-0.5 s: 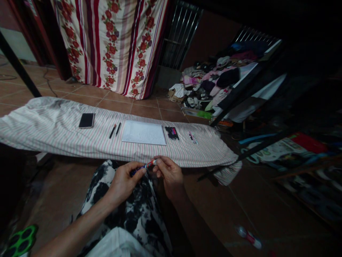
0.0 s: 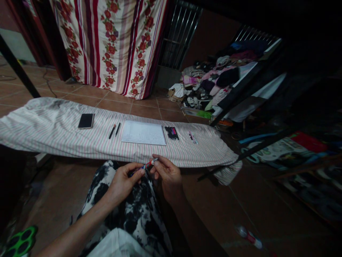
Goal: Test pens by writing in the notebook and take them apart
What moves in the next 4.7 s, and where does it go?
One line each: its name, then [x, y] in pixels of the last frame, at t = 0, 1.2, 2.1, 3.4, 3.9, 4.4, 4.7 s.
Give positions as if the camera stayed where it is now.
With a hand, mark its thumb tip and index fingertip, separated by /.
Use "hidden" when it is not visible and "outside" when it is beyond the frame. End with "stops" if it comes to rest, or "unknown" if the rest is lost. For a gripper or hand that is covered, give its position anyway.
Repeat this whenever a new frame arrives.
blue patterned pen with red grip: [146, 166] [149, 166] [154, 156] [156, 164] [157, 166] [159, 171] [175, 161]
right hand: [154, 161]/[153, 156] [156, 158]/[153, 157] [162, 144]/[163, 141] [153, 168]/[149, 161] [153, 166]/[148, 156] [153, 165]/[149, 155] [165, 149]/[165, 143]

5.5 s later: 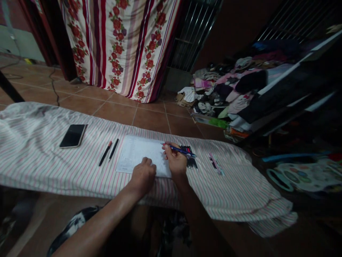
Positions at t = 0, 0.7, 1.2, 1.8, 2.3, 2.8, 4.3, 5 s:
blue patterned pen with red grip: [180, 150] [143, 130] [145, 133] [145, 133] [145, 133] [144, 134] [142, 135] [146, 131]
left hand: [151, 173]/[154, 173] [135, 150]/[137, 146] stops
right hand: [166, 145]/[165, 144] [134, 130]/[134, 133] [135, 133]/[135, 136] [136, 133]/[135, 136] [137, 133]/[136, 136] [134, 134]/[133, 136] [133, 134]/[132, 135] [137, 130]/[136, 134]

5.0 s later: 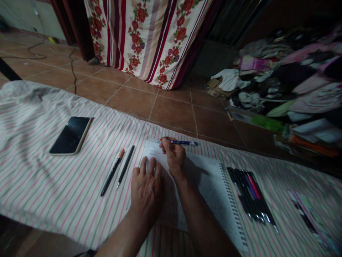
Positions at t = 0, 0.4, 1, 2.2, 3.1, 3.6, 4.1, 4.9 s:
blue patterned pen with red grip: [180, 142] [202, 133] outside [273, 205] [269, 198] [269, 199] [270, 200] [268, 198]
left hand: [158, 176]/[160, 166] [161, 180]/[161, 173] [181, 209]/[180, 198] [190, 216]/[188, 209] [189, 216]/[189, 211] [189, 216]/[188, 211] [189, 217]/[187, 210] [176, 211]/[174, 202]
right hand: [165, 138]/[161, 142] [185, 135]/[176, 140] [313, 239]/[304, 234] [273, 214]/[268, 207] [277, 217]/[267, 205] [276, 218]/[266, 207] [278, 219]/[266, 207] [263, 210]/[253, 196]

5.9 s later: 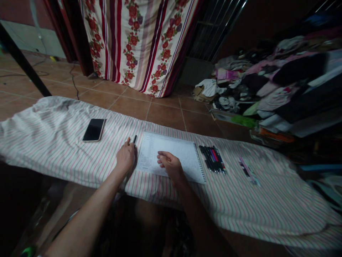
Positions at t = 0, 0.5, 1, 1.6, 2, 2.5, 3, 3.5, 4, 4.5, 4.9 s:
slim black pen: [134, 143] [137, 140] [145, 154] hidden hidden hidden hidden hidden hidden hidden hidden
left hand: [134, 148]/[134, 148] [139, 145]/[139, 142] [153, 158]/[151, 156] unknown
right hand: [160, 157]/[158, 153] [161, 157]/[160, 154] [167, 171]/[166, 163] unknown

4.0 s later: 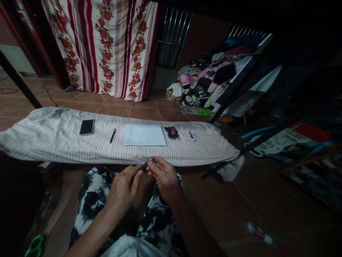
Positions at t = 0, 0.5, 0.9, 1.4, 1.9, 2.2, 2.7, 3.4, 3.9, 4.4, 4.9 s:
slim black pen: [143, 166] [144, 166] [144, 162] [144, 161] [144, 157] [144, 151] [144, 133] [141, 126] [139, 127] [138, 129] [140, 130]
small silver pen tip: hidden hidden hidden hidden hidden hidden hidden hidden hidden [148, 127] [155, 129]
left hand: [141, 171]/[146, 169] [142, 171]/[147, 168] [141, 167]/[145, 165] [142, 166]/[145, 164] [141, 161]/[144, 160] [141, 156]/[144, 153] [142, 137]/[144, 137] [140, 129]/[141, 130] [138, 128]/[139, 130] [136, 130]/[136, 132] [139, 131]/[139, 133]
right hand: [148, 162]/[148, 161] [148, 161]/[149, 161] [149, 158]/[149, 156] [150, 157]/[149, 154] [149, 153]/[148, 150] [148, 146]/[147, 147] [147, 128]/[147, 131] [144, 121]/[144, 124] [143, 121]/[144, 124] [147, 127]/[147, 128] [156, 129]/[155, 130]

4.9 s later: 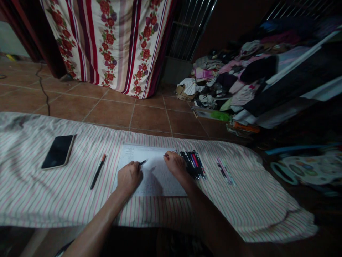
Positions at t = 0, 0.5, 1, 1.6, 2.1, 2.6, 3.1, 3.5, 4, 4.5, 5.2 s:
thin pen ink refill: hidden hidden hidden hidden hidden [152, 162] [159, 158] [154, 160] [153, 165] [151, 168] [151, 168]
right hand: [166, 157]/[165, 158] [166, 159]/[164, 156] [165, 160]/[164, 156] [152, 160]/[151, 163] [151, 160]/[152, 161] [157, 158]/[157, 159] [169, 155]/[169, 156] [161, 160]/[161, 161] [160, 164]/[161, 161] [157, 166]/[156, 166] [154, 168]/[153, 167]

